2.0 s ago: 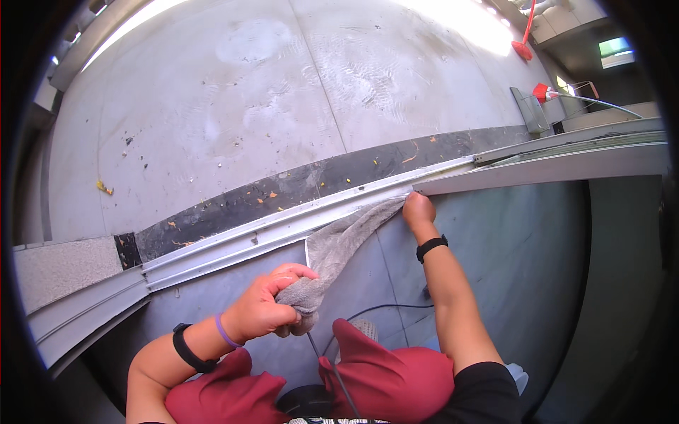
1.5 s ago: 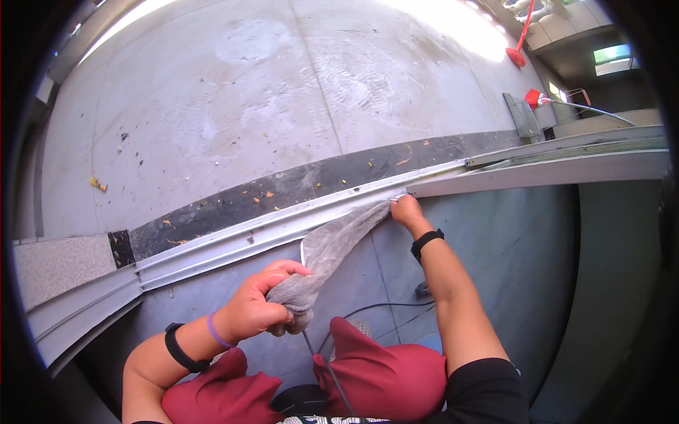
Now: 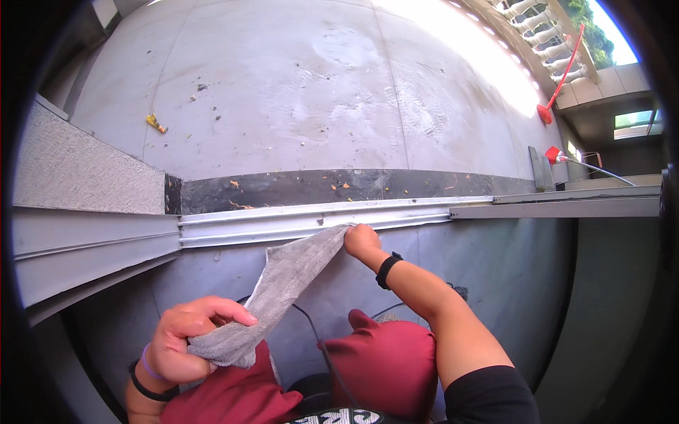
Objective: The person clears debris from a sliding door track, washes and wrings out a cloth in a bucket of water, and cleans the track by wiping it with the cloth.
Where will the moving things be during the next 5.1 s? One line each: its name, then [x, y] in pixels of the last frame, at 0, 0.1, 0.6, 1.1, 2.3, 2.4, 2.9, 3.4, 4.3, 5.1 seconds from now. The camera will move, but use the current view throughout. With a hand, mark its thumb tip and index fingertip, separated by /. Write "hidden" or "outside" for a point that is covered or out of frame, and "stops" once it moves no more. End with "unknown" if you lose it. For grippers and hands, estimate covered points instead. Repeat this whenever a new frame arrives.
grey cloth: [281, 281] [275, 286] [251, 292] [286, 279] [322, 250] [321, 250] [324, 253] [268, 291] [297, 243] [279, 294]
left hand: [218, 361]/[226, 356] [216, 363]/[224, 358] [190, 352]/[209, 310] [236, 342]/[268, 315] [312, 261]/[312, 241] [313, 263]/[314, 241] [319, 267]/[320, 252] [268, 281]/[272, 273] [301, 274]/[297, 243] [285, 282]/[280, 266]
right hand: [348, 228]/[353, 236] [345, 228]/[350, 237] [344, 226]/[351, 236] [349, 220]/[348, 209] [352, 239]/[357, 235] [352, 238]/[358, 236] [354, 239]/[363, 239] [278, 247]/[285, 247] [287, 201]/[277, 194] [238, 237]/[230, 232]

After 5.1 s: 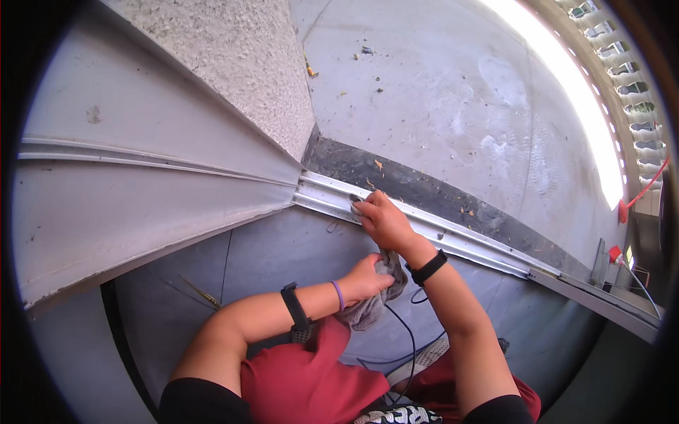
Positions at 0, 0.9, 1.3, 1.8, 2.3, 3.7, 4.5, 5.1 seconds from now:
grey cloth: [380, 288] [376, 285] [368, 294] [363, 289] [366, 289] [427, 324] [393, 303] [394, 299]
small dark clump of debris: [440, 235] [440, 235] [440, 235] [440, 235] [440, 235] [440, 235] [441, 235] [539, 175]
left hand: [392, 280]/[387, 261] [386, 276]/[374, 255] [386, 275]/[381, 255] [377, 269]/[370, 250] [381, 270]/[375, 250] [429, 333]/[436, 321] [388, 317]/[394, 305] [387, 310]/[394, 298]
right hand: [363, 219]/[356, 210] [350, 208]/[343, 208] [346, 217]/[345, 212] [335, 207]/[333, 206] [349, 223]/[337, 216] [486, 264]/[483, 265] [436, 236]/[444, 236] [530, 222]/[529, 222]

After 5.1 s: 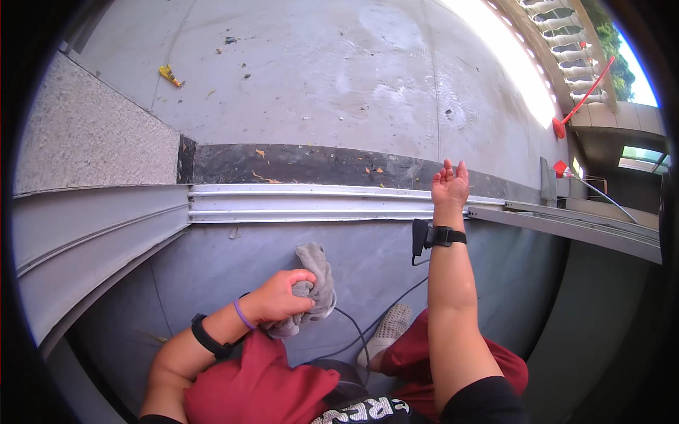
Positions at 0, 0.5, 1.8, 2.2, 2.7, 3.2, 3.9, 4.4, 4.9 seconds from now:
grey cloth: [315, 288] [315, 289] [416, 209] [400, 210] [385, 213] [242, 226] [288, 238] [352, 277] [389, 250]
small dark clump of debris: [448, 111] [444, 72] stops
left hand: [312, 303]/[316, 286] [312, 304]/[316, 288] [408, 234]/[410, 212] [367, 251]/[373, 220] [339, 227]/[336, 216] [157, 261]/[147, 251] [210, 375]/[194, 364] [284, 383]/[283, 369] [365, 321]/[360, 307]
right hand: [448, 161]/[447, 162] [365, 204]/[371, 200] [462, 206]/[466, 210] [452, 206]/[457, 213] [434, 204]/[439, 209] [359, 203]/[365, 210] [415, 168]/[402, 163] [467, 209]/[461, 204] [465, 214]/[465, 215]

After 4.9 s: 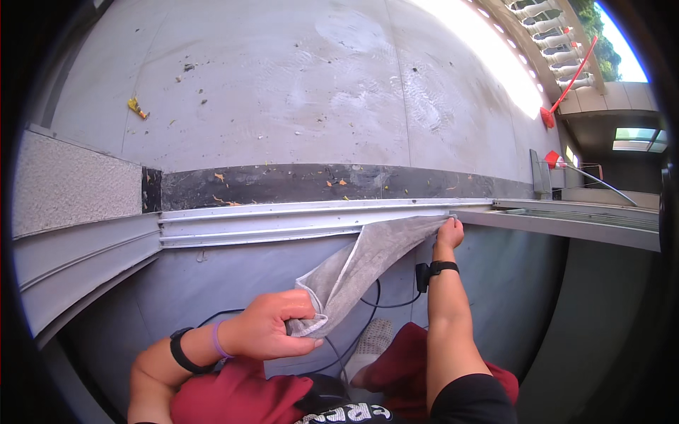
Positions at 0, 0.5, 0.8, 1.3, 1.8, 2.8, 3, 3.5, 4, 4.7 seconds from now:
grey cloth: [361, 265] [374, 258] [374, 258] [374, 260] [304, 271] [215, 272] [242, 241] [231, 294] [278, 290] outside
left hand: [314, 345]/[309, 330] [368, 320]/[359, 307] [367, 317]/[358, 305] [365, 317]/[356, 305] [319, 354]/[303, 339] [234, 375]/[219, 357] [247, 400]/[241, 386] [243, 407]/[236, 391] [251, 377]/[239, 360] outside
right hand: [451, 218]/[451, 220] [445, 210]/[446, 210] [440, 209]/[444, 211] [436, 212]/[441, 212] [353, 218]/[369, 215] [232, 196]/[220, 187] [335, 147]/[319, 133] [219, 224]/[204, 216] [314, 214]/[309, 213] unknown

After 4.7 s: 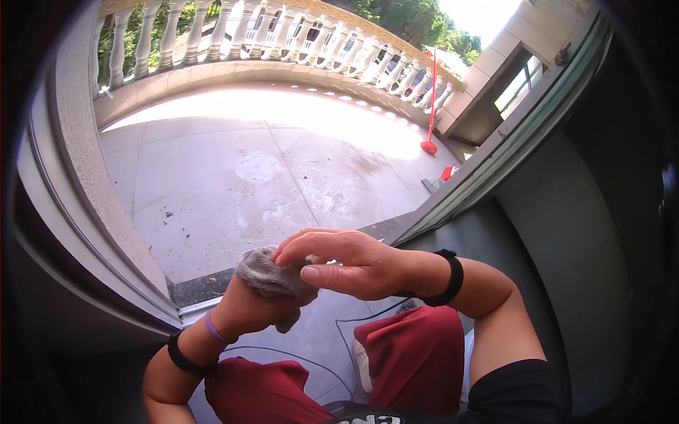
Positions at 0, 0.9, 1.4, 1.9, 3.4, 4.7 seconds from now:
grey cloth: [271, 276] [353, 290] [343, 289] [344, 290] [415, 207] [369, 258]
metal-framed sliding glass door: [525, 138] [487, 172] [452, 187] stops
left hand: [311, 296]/[310, 285] [364, 297]/[359, 286] [354, 300]/[351, 292] [356, 304]/[354, 294] [424, 218]/[421, 213] [344, 282]/[334, 283]
right hand: [310, 272]/[291, 256] [449, 192]/[455, 179] [466, 217]/[468, 189] [478, 261]/[481, 247] [423, 180]/[401, 189] [401, 249]/[400, 249]

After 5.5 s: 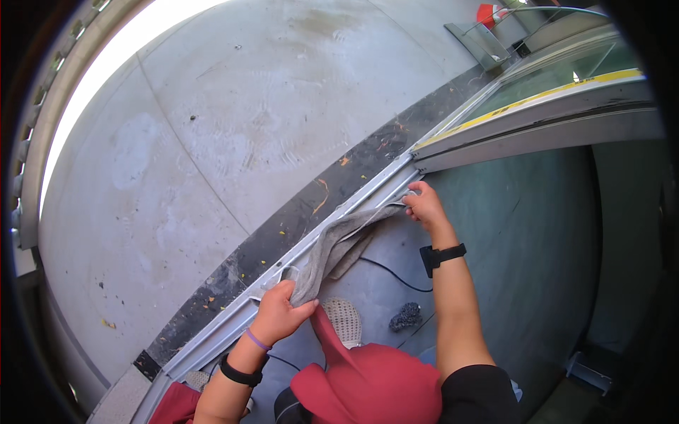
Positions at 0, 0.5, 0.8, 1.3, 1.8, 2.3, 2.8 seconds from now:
grey cloth: [337, 242] [346, 235] [346, 236] [347, 240] [293, 286] [337, 258] [353, 238]
left hand: [314, 304]/[304, 295] [347, 289]/[334, 275] [347, 293]/[333, 281] [339, 294]/[326, 284] [282, 336]/[277, 328] [327, 325]/[315, 319] [349, 287]/[324, 285]
right hand: [410, 191]/[412, 187] [397, 173]/[408, 160] [394, 177]/[409, 167] [399, 179]/[404, 174] [321, 248]/[332, 231] [387, 202]/[393, 186] [405, 180]/[407, 175]

